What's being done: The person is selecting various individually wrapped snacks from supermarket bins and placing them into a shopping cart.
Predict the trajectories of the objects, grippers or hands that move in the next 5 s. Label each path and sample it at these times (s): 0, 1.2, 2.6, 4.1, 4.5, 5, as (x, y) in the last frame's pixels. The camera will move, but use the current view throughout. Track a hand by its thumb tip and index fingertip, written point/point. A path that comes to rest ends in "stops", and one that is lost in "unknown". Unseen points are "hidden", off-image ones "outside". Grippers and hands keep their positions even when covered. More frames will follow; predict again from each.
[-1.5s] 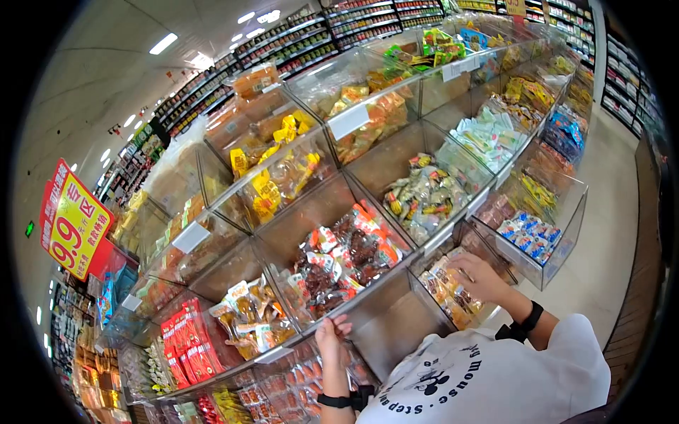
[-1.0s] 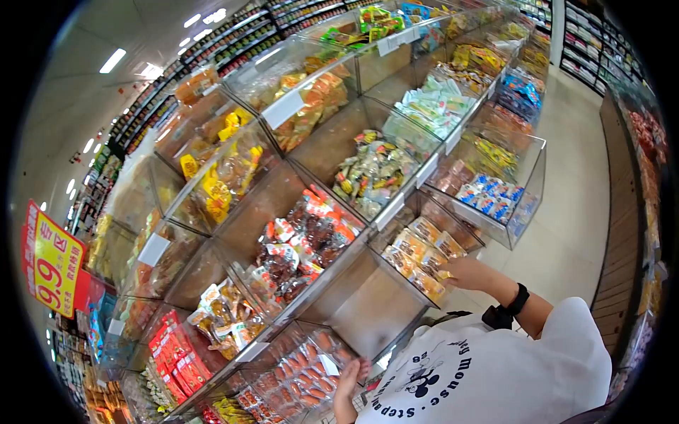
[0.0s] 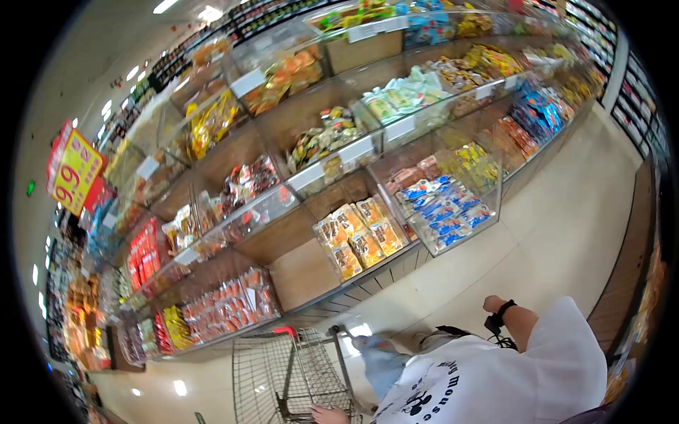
clear bin of blue-and-white snack packets: (446, 201) (446, 201) (468, 203) (275, 287) (296, 286) (300, 289)
metal shopping cart with red trim: (289, 382) (272, 382) hidden (191, 336) stops
left hand: (329, 410)/(323, 409) (332, 405)/(324, 401) (401, 196)/(402, 200) (214, 322)/(213, 325) (253, 320)/(250, 321) (274, 345)/(291, 347)
right hand: (482, 308)/(485, 307) (439, 176)/(464, 172) (522, 202)/(533, 178) (300, 249)/(305, 242) (322, 264)/(324, 258) (352, 323)/(350, 321)

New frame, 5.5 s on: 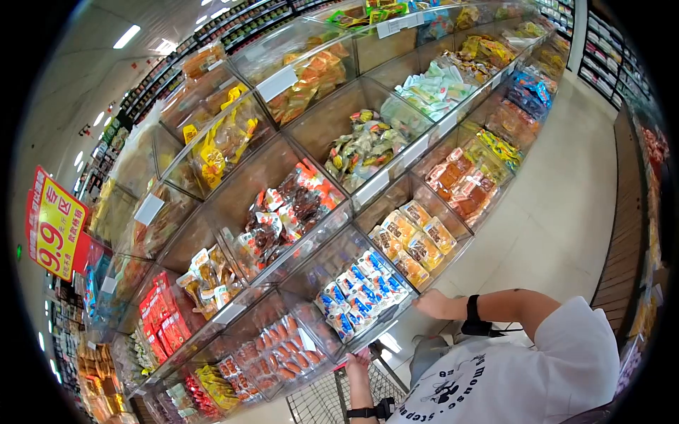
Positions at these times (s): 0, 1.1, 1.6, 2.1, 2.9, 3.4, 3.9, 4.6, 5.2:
left hand: (346, 352)/(357, 348) (428, 383)/(426, 380) (358, 341)/(364, 340) (367, 342)/(364, 342) (335, 365)/(326, 363) (321, 362)/(318, 361) (325, 359)/(320, 358) (321, 356)/(318, 355) (324, 360)/(324, 357)
right hand: (422, 307)/(421, 303) (575, 276)/(576, 278) (514, 279)/(511, 277) (398, 287)/(394, 282) (432, 262)/(427, 260) (424, 269)/(419, 266) (407, 294)/(403, 291) (407, 288)/(400, 285) (418, 291)/(413, 288)

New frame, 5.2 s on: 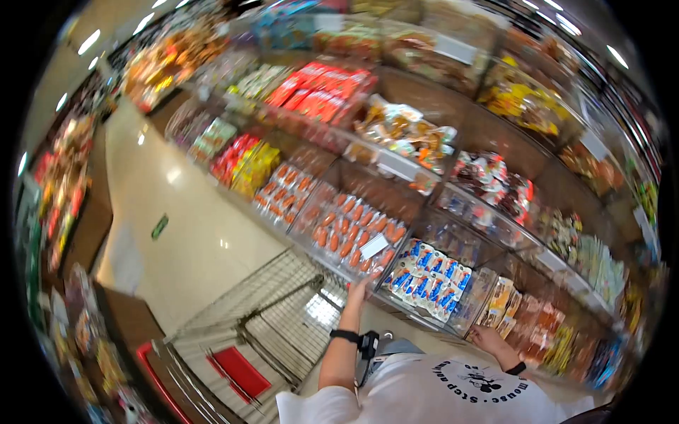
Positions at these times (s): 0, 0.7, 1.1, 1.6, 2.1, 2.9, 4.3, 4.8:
left hand: (368, 277)/(368, 275) (421, 307)/(420, 312) (477, 351)/(472, 354) (523, 390)/(518, 390) (602, 377)/(600, 377) (611, 354)/(610, 354) (600, 377)/(600, 370) (601, 376)/(604, 365)
right hand: (473, 337)/(473, 332) (485, 389)/(488, 385) outside outside outside (610, 388)/(612, 385) (605, 377)/(606, 374) (607, 368)/(614, 356)

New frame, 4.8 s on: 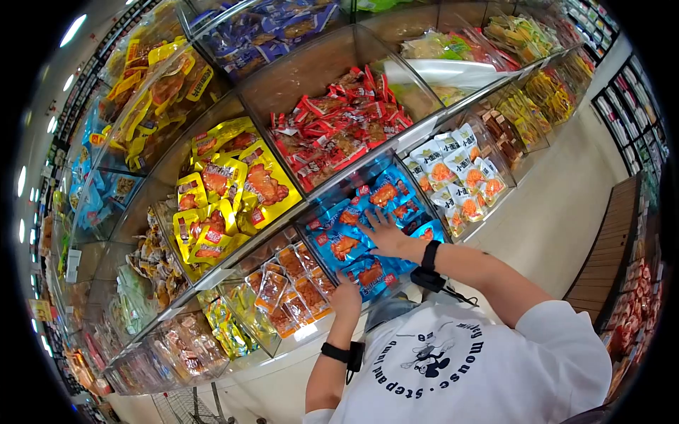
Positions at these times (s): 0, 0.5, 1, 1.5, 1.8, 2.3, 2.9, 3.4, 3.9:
left hand: (357, 287)/(335, 272) (352, 283)/(340, 261) (358, 283)/(347, 260) (378, 273)/(362, 237) (381, 273)/(363, 243) (485, 199)/(483, 172) (501, 204)/(501, 189) (500, 185)/(497, 165) (616, 70)/(609, 52)
right hand: (374, 248)/(360, 222) (403, 179)/(397, 174) (399, 217)/(387, 203) (401, 250)/(385, 225) (450, 270)/(446, 245) (534, 287)/(540, 274) (552, 256)/(552, 247) (562, 205)/(560, 198) (593, 181)/(591, 174)

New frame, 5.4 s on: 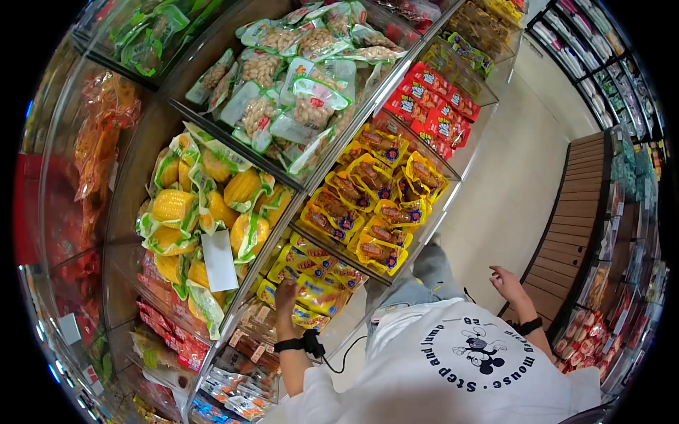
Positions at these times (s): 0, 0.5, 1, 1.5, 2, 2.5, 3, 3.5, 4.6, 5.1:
green snack packet: hidden hidden hidden (454, 88) (454, 88) (453, 79) (442, 94) (435, 100) (448, 96) hidden
left hand: (298, 285)/(297, 283) (321, 288)/(316, 284) (447, 176)/(437, 161) (495, 60)/(488, 57) (466, 60)/(448, 49) (474, 70)/(458, 53) (468, 53)/(457, 49) (462, 56)/(457, 58) (481, 69)/(474, 55) (494, 56)/(483, 48)
right hand: (494, 279)/(494, 268) (528, 227)/(525, 218) (556, 170)/(553, 162) (556, 109)/(553, 104) (562, 79)/(557, 75) (493, 43)/(488, 39) (483, 54)/(475, 50) (481, 63)/(476, 64) (493, 66)/(487, 65) (532, 48)/(528, 46)

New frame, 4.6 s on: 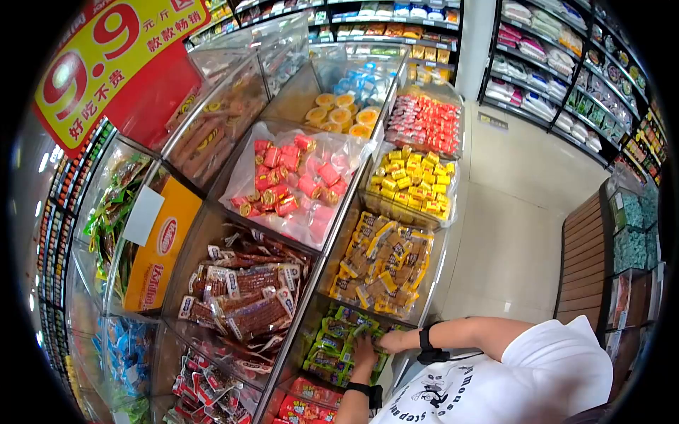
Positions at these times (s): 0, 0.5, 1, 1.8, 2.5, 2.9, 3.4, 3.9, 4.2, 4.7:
right hand: (386, 350)/(382, 346) (443, 310)/(438, 304) unknown

